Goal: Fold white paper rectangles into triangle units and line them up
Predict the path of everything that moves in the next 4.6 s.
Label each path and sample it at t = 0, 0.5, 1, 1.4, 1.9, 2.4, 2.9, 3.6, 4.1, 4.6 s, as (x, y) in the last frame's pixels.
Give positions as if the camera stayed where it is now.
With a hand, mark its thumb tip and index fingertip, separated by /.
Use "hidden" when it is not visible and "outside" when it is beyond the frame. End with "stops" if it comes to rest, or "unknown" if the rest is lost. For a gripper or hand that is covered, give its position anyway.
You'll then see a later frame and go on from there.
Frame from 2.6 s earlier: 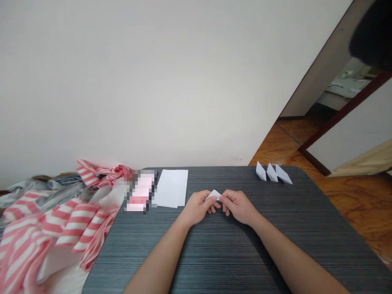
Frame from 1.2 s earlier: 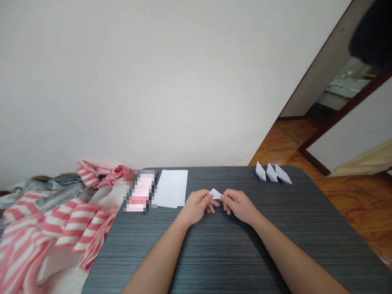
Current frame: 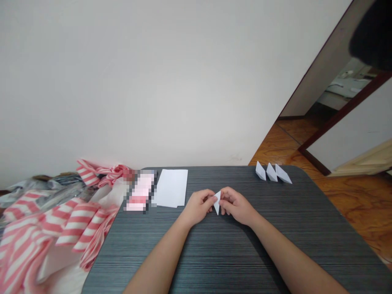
left hand: (217, 198)/(218, 201) (220, 203)/(222, 206) (217, 198)/(219, 196) (215, 198)/(216, 189) (217, 201)/(216, 192) (217, 202)/(217, 204) (218, 202)/(220, 206) (219, 204)/(219, 213) (219, 199)/(219, 208) (218, 199)/(217, 209)

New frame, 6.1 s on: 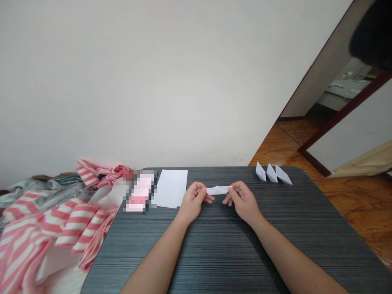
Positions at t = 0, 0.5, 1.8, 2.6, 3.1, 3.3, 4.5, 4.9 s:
left hand: (206, 188)/(207, 189) (210, 192)/(210, 194) (216, 199)/(215, 200) (215, 200)/(216, 203) (215, 200)/(215, 205) (213, 197)/(213, 202) (215, 200)/(215, 199) (213, 198)/(216, 200)
right hand: (230, 188)/(230, 190) (228, 189)/(228, 190) (220, 200)/(219, 204) (221, 199)/(222, 206) (221, 200)/(221, 208) (223, 198)/(222, 205) (222, 198)/(222, 204) (222, 198)/(219, 199)

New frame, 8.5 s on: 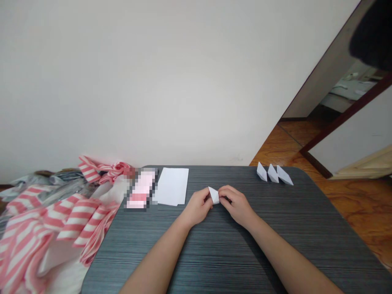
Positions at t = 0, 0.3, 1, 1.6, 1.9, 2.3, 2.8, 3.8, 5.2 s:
folded white paper boat: (214, 195) (214, 195) (214, 194) (215, 193) (217, 196) (228, 180) (252, 171) stops
left hand: (213, 199)/(216, 201) (213, 199)/(216, 200) (213, 198)/(218, 199) (209, 193)/(217, 196) (211, 197)/(220, 196) (214, 198)/(218, 192) (216, 199)/(219, 198) (216, 199)/(219, 200) (185, 184)/(182, 186)
right hand: (222, 198)/(218, 199) (222, 198)/(218, 200) (222, 199)/(218, 200) (224, 198)/(221, 189) (224, 199)/(218, 193) (236, 187)/(234, 185) (258, 177)/(257, 177) (257, 177)/(258, 179) (227, 202)/(222, 185)

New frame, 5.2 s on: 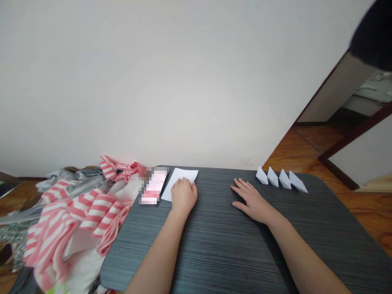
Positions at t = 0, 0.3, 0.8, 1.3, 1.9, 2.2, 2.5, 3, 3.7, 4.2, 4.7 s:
white rectangular paper sheet: (182, 180) (183, 176) (205, 179) (224, 189) (227, 194) (226, 201) (227, 200) (226, 198) (227, 195) (228, 195) (229, 207)
left hand: (194, 184)/(191, 186) (187, 180)/(187, 185) (194, 179)/(196, 183) (213, 188)/(212, 191) (215, 191)/(219, 188) (211, 187)/(217, 188) (217, 192)/(217, 188) (216, 191)/(216, 184) (216, 190)/(219, 194) (217, 192)/(220, 194) (220, 198)/(220, 205)

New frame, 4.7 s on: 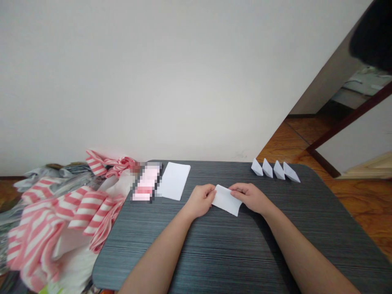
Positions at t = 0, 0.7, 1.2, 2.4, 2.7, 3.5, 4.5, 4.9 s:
white rectangular paper sheet: (227, 200) (230, 206) (231, 209) (227, 202) (225, 198) (222, 195) (220, 186) (220, 185)
left hand: (217, 192)/(217, 199) (218, 195)/(219, 202) (219, 196)/(219, 203) (216, 191)/(217, 198) (214, 187)/(217, 191) (210, 183)/(212, 186) (214, 184)/(214, 192) (213, 184)/(214, 191)

